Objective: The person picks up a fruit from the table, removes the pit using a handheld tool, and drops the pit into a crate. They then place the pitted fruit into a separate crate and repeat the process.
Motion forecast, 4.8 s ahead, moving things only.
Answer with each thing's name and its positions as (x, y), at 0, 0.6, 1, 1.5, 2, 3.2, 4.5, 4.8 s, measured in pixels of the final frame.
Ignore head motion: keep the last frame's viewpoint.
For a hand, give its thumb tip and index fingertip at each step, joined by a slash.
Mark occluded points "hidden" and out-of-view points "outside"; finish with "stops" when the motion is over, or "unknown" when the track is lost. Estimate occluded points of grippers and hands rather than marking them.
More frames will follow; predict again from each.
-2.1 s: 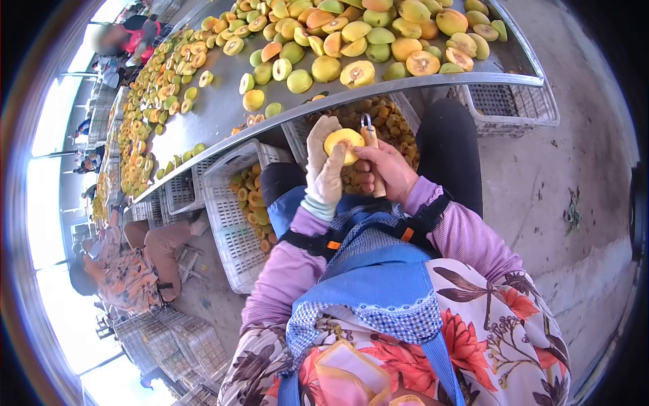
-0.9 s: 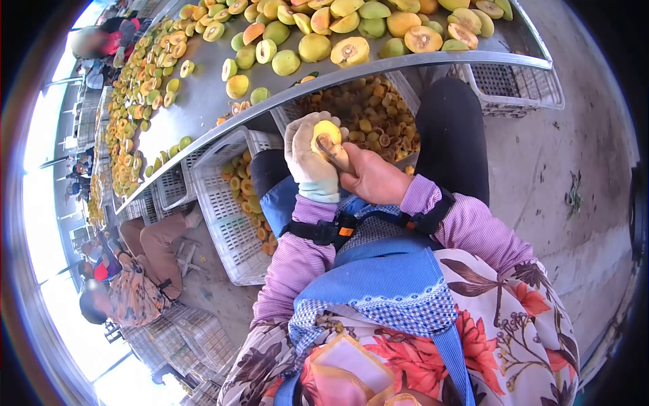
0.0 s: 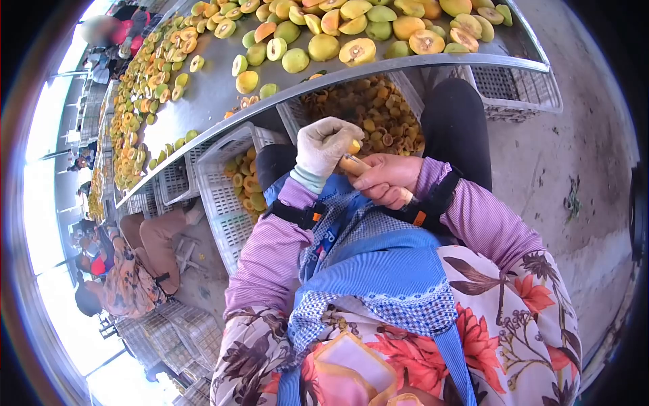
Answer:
wooden-handled pitting tool: (357, 167) (359, 149) (349, 140) (342, 137) (343, 144) (352, 142) (347, 131) (345, 132)
small yellow peach half: (247, 81) (247, 81) (249, 75) (309, 125) (326, 125) hidden hidden hidden
yellow-green peach half: (295, 61) (295, 61) (295, 61) (295, 61) (295, 61) (295, 61) (330, 119) (327, 120)
left hand: (346, 130)/(356, 134) (223, 131)/(215, 135) (258, 80)/(242, 71) (280, 113)/(311, 106) (300, 112)/(326, 111) (261, 84)/(250, 76) (295, 108)/(326, 98) (298, 101)/(326, 98)
right hand: (356, 185)/(362, 182) (365, 169)/(371, 157) (356, 154)/(362, 141) (339, 155)/(348, 147) (341, 163)/(345, 154) (352, 161)/(361, 158) (344, 148)/(355, 139) (345, 152)/(352, 143)

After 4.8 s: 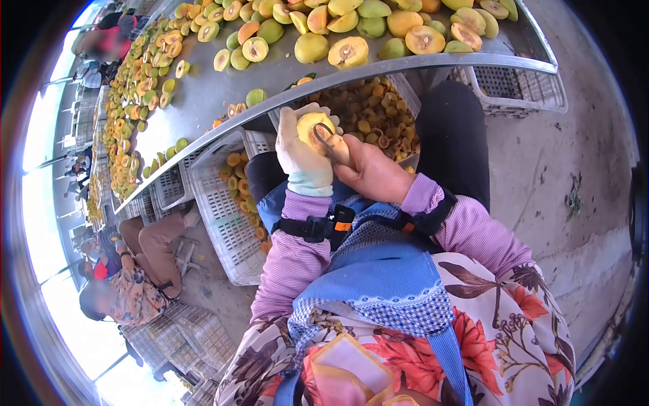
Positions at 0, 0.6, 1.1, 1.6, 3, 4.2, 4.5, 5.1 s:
wooden-handled pitting tool: (336, 146) (334, 149) (341, 143) (333, 157) (335, 170) (342, 191) (331, 189) (346, 151)
yellow-green peach half: (315, 132) (314, 136) (306, 128) (308, 151) (325, 156) (336, 169) (309, 155) hidden
left hand: (283, 115)/(313, 109) (291, 126)/(307, 114) (278, 127)/(303, 109) (267, 140)/(303, 127) (313, 128)/(328, 137) (330, 151)/(340, 153) (278, 137)/(304, 132) (360, 55)/(336, 46)
right hand: (335, 169)/(343, 157) (336, 170)/(342, 156) (333, 165)/(337, 164) (334, 176)/(339, 158) (343, 192)/(334, 179) (342, 210)/(354, 205) (339, 210)/(349, 208) (355, 166)/(360, 156)

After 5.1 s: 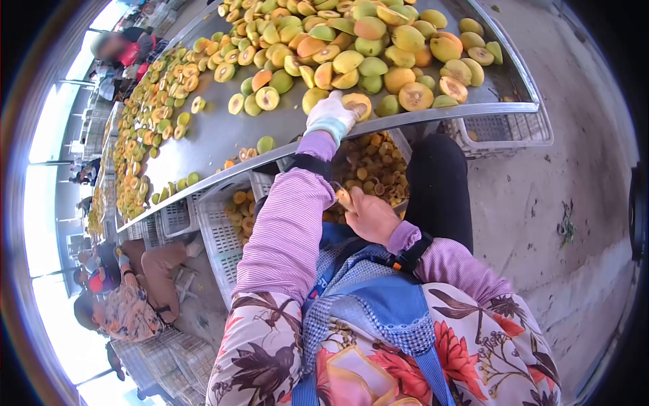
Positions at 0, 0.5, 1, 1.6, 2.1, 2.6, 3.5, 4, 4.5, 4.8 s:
wooden-handled pitting tool: (345, 199) (348, 190) (335, 196) (344, 188) (335, 201) (333, 188) (325, 222) (323, 205) (322, 209) (328, 213)
large yellow peach half: (356, 106) (301, 160) (324, 185) (324, 179) (313, 191) (312, 202) (306, 193) (311, 199) (308, 204) (320, 202)
left hand: (359, 112)/(339, 102) (280, 146)/(297, 136) (299, 173)/(316, 165) (325, 184)/(318, 155) (288, 188)/(308, 173) (292, 191)/(314, 181) (279, 178)/(301, 175) (287, 186)/(300, 179) (287, 190)/(298, 183) (305, 183)/(312, 178)
right hand: (352, 213)/(357, 204) (344, 210)/(356, 199) (335, 214)/(347, 202) (340, 209)/(342, 203) (332, 219)/(337, 212) (332, 208)/(338, 193) (331, 241)/(332, 225) (325, 223)/(334, 208) (335, 231)/(332, 214) (335, 233)/(331, 216)

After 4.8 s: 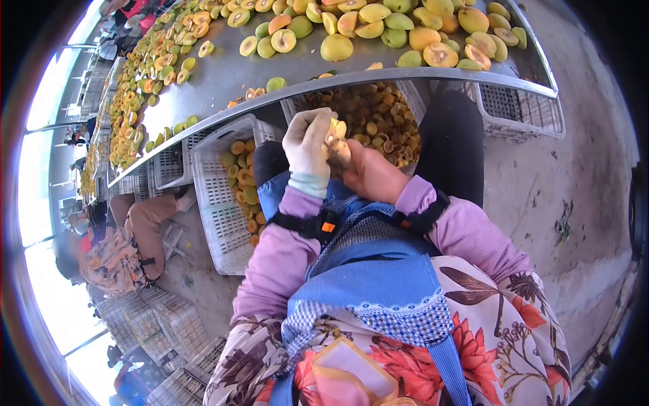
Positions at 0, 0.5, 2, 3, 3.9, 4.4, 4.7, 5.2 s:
wooden-handled pitting tool: (341, 152) (343, 148) (340, 155) (358, 137) (372, 114) (366, 129) (360, 126) (359, 127)
large yellow peach half: (335, 135) (342, 136) (333, 140) (352, 126) hidden hidden hidden hidden
round yellow peach half: (337, 48) (337, 48) (337, 48) (337, 48) (342, 47) (327, 93) (343, 116) (342, 119)
left hand: (321, 114)/(328, 111) (337, 123)/(344, 120) (314, 126)/(327, 126) (344, 124)/(342, 115) (351, 51)/(332, 39) (294, 76)/(328, 73) (316, 97)/(343, 94) (318, 101)/(338, 94)
right hand: (345, 174)/(343, 155) (354, 172)/(344, 161) (356, 169)/(357, 159) (366, 157)/(369, 146) (362, 128)/(369, 130) (357, 147)/(367, 150) (356, 140)/(368, 136) (356, 146)/(365, 133)

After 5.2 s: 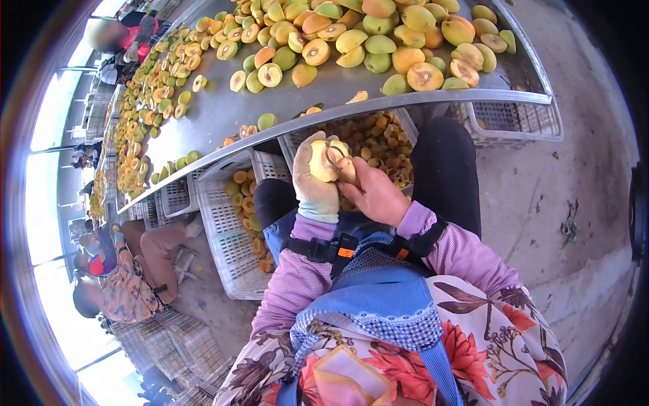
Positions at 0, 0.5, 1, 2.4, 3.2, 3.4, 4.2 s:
wooden-handled pitting tool: (344, 167) (341, 166) (346, 169) (347, 194) (344, 202) (345, 200) (358, 202)
round yellow peach half: (328, 159) (330, 154) (331, 151) (336, 178) (335, 186) (335, 190) (257, 199)
left hand: (301, 146)/(322, 135) (315, 140)/(319, 133) (318, 130)/(336, 125) (330, 157)/(339, 153) (322, 165)/(332, 161) (320, 169)/(329, 165) (247, 191)/(243, 183)
right hand: (342, 187)/(351, 171) (342, 187)/(348, 174) (347, 186)/(342, 170) (342, 214)/(343, 211) (340, 220)/(346, 221) (351, 220)/(353, 212) (366, 220)/(369, 207)

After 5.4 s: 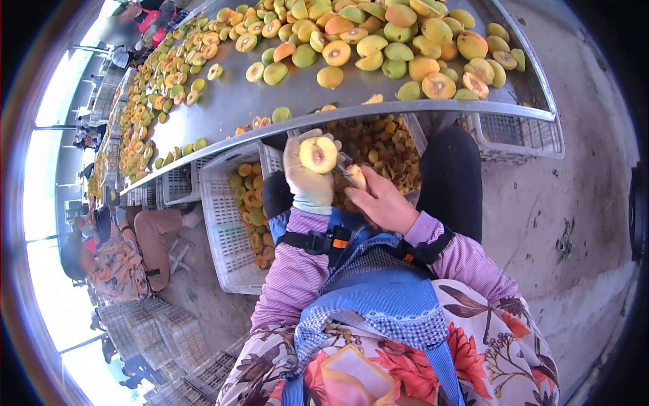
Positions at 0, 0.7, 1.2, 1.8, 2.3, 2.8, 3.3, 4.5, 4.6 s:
wooden-handled pitting tool: (355, 176) (351, 180) (353, 188) (363, 200) (355, 198) (362, 200) (365, 172) (363, 164) (363, 164)
pale green peach half: (318, 154) (338, 167) (343, 174) (350, 179) (347, 179) (267, 176) hidden hidden hidden
orange-yellow peach half: (330, 77) (330, 77) (330, 77) (330, 77) (330, 77) (330, 77) (337, 69) (362, 143) (360, 143)
left hand: (289, 141)/(318, 133) (297, 145)/(342, 147) (325, 141)/(349, 154) (363, 179)/(364, 176) (345, 155)/(354, 162) (268, 154)/(268, 155) (345, 78)/(332, 71) (336, 119)/(359, 129) (338, 119)/(359, 131)
right hand: (348, 190)/(358, 185) (349, 199)/(350, 181) (354, 205)/(352, 193) (356, 220)/(363, 220) (358, 221)/(357, 218) (366, 219)/(373, 206) (367, 183)/(377, 171) (361, 181)/(363, 172) (360, 188)/(357, 179)

